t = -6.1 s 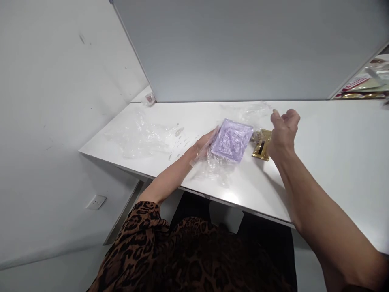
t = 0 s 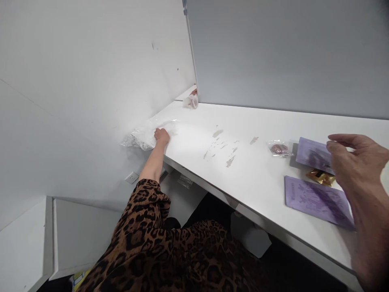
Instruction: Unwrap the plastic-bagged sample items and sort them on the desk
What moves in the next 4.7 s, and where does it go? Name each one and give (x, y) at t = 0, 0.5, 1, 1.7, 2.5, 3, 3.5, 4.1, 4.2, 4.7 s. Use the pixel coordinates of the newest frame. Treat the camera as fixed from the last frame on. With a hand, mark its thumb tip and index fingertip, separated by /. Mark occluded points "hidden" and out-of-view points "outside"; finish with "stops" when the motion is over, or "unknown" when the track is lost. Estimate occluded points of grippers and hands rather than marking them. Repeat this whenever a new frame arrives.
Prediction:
purple sachet: (317, 200) (317, 200) (317, 200) (302, 190) (329, 155) outside outside hidden hidden hidden
purple sachet: (315, 154) (315, 154) (315, 154) (315, 154) (315, 154) outside outside hidden hidden hidden
gold foil sachet: (320, 177) (320, 177) (320, 177) (320, 177) (320, 177) (320, 177) (320, 177) (320, 177) (320, 177) (335, 168)
gold foil sachet: (354, 167) (354, 167) (354, 167) (354, 167) (374, 162) (376, 166) (377, 170) (377, 170) (366, 171) (366, 178)

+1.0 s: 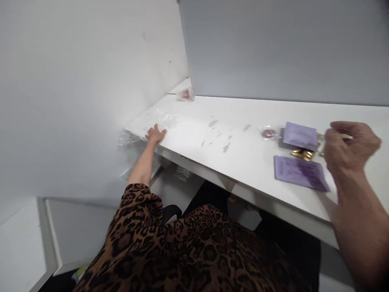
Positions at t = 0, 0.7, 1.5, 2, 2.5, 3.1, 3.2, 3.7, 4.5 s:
purple sachet: (300, 173) (287, 167) (308, 136) outside outside hidden hidden hidden hidden
purple sachet: (301, 135) (301, 135) (301, 135) outside outside hidden hidden hidden hidden
gold foil sachet: (303, 153) (303, 153) (303, 153) (303, 153) (303, 153) (303, 153) (303, 153) (313, 147) (339, 137)
gold foil sachet: (321, 144) (321, 144) (342, 139) (343, 141) (344, 144) (344, 144) (336, 146) (336, 151) (351, 138)
round gold sample packet: hidden hidden hidden hidden (311, 125) hidden hidden hidden (294, 122)
left hand: (165, 129)/(155, 124) (260, 145)/(256, 130) (307, 132)/(298, 132) (355, 138)/(321, 132) (352, 150)/(343, 141) (310, 141)/(313, 133) (308, 143)/(309, 134) (308, 138)/(311, 135) (290, 123)/(292, 124)

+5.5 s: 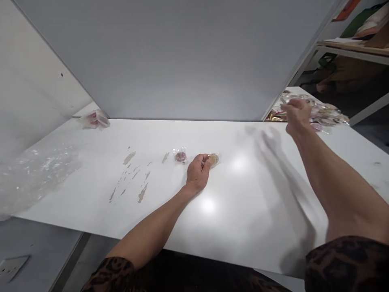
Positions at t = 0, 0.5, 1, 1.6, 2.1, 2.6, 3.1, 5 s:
round reddish sample packet: (180, 156) (180, 156) (192, 159) (208, 164) (250, 153) hidden hidden hidden
round gold sample packet: (212, 160) (232, 178) (238, 158) (212, 163) (254, 150) hidden hidden hidden
clear plastic wrap: (94, 120) (94, 120) (94, 120) (94, 120) (94, 120) (94, 120) (94, 120) (105, 127)
left hand: (210, 158)/(211, 160) (230, 172)/(230, 170) (192, 154)/(194, 148) (205, 151)/(207, 146) (206, 149)/(211, 147) (208, 153)/(208, 149) (202, 150)/(202, 145) (113, 136)/(106, 134)
right hand: (271, 104)/(278, 109) (237, 178)/(234, 175) (241, 158)/(244, 157) (208, 164)/(211, 162) (250, 153)/(253, 152) (283, 102)/(296, 103) (224, 165)/(227, 159) unknown

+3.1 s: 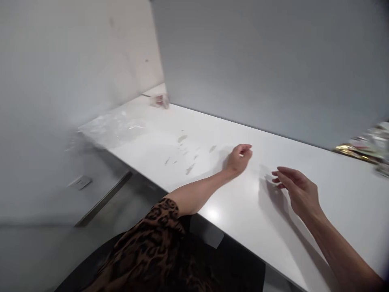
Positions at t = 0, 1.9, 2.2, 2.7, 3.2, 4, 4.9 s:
clear plastic wrap: (160, 101) (166, 107) (180, 120) (193, 132) (237, 152) (253, 164) (253, 166)
left hand: (250, 151)/(251, 148) (168, 115)/(164, 113) (182, 132)/(178, 128) (192, 145)/(188, 141) (232, 144)/(223, 140) (245, 156)/(239, 152) (236, 150)/(239, 147)

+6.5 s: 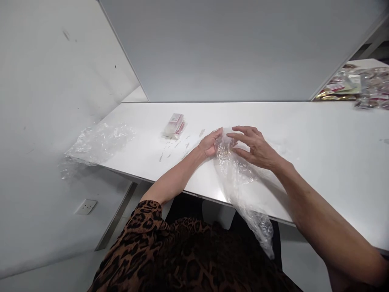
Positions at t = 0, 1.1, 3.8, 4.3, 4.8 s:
clear plastic wrap: (240, 182) (230, 176) (173, 79) (92, 150) (104, 146)
left hand: (222, 128)/(232, 128) (227, 129)/(232, 126) (139, 86)/(142, 72) (118, 139)/(117, 133) unknown
right hand: (232, 147)/(228, 138) (237, 141)/(242, 141) (326, 110)/(310, 105) (284, 119)/(277, 119) (278, 120)/(276, 118)

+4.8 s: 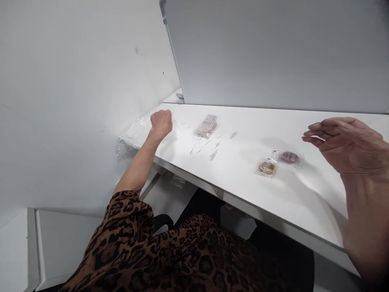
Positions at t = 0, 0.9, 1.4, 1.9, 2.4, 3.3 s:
clear bag with pink sachets: (207, 126) (209, 123) (233, 117) (272, 137) (288, 143) (268, 145)
right hand: (329, 126)/(327, 124) (304, 132)/(300, 131) (287, 132)/(283, 133) (284, 135)/(282, 138) (296, 127)/(298, 130) (293, 129)/(299, 136)

